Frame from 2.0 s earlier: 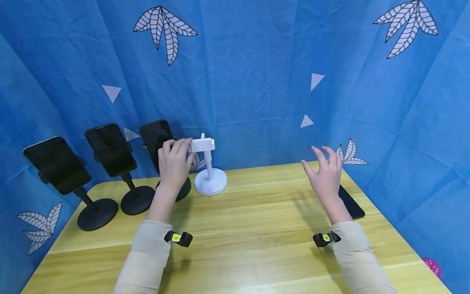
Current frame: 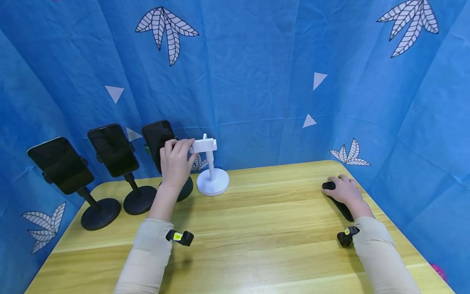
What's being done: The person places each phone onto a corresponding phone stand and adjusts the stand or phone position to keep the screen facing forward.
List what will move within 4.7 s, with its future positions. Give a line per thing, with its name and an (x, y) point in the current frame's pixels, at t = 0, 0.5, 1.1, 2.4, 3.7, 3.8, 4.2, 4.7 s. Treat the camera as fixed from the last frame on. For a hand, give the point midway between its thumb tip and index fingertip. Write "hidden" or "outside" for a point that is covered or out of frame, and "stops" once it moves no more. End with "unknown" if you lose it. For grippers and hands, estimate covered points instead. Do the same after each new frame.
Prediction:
black smartphone: (342, 201) (341, 201) (340, 201) (330, 192) (302, 176) (298, 175) (286, 171) (271, 167)
right hand: (326, 183) (326, 184) (326, 185) (317, 172) (289, 158) (286, 157) (274, 154) (259, 150)

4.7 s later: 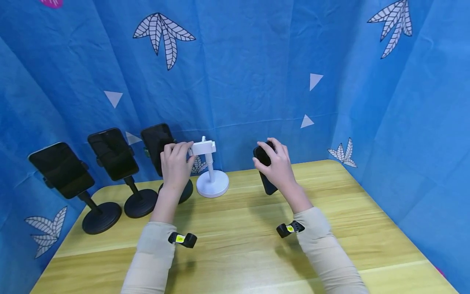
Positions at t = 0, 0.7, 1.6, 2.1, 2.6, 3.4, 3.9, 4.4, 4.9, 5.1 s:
black smartphone: (267, 167) (250, 162) (238, 158) (233, 157) (228, 156) (217, 155) (212, 155) (207, 154) (204, 154) (203, 154)
right hand: (257, 151) (241, 146) (228, 143) (222, 142) (217, 142) (208, 140) (202, 140) (197, 140) (195, 139) (193, 138)

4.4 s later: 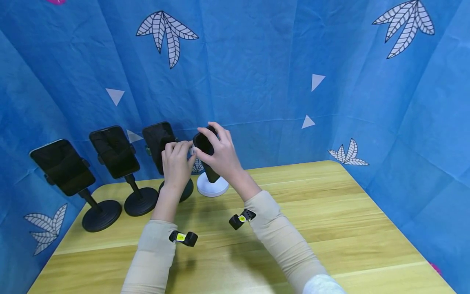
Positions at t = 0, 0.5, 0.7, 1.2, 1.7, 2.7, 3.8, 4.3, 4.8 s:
black smartphone: (209, 154) (206, 153) (204, 153) (201, 152) (201, 151) (202, 149) stops
right hand: (199, 139) (197, 138) (195, 138) (192, 138) (193, 136) (193, 134) (194, 131) stops

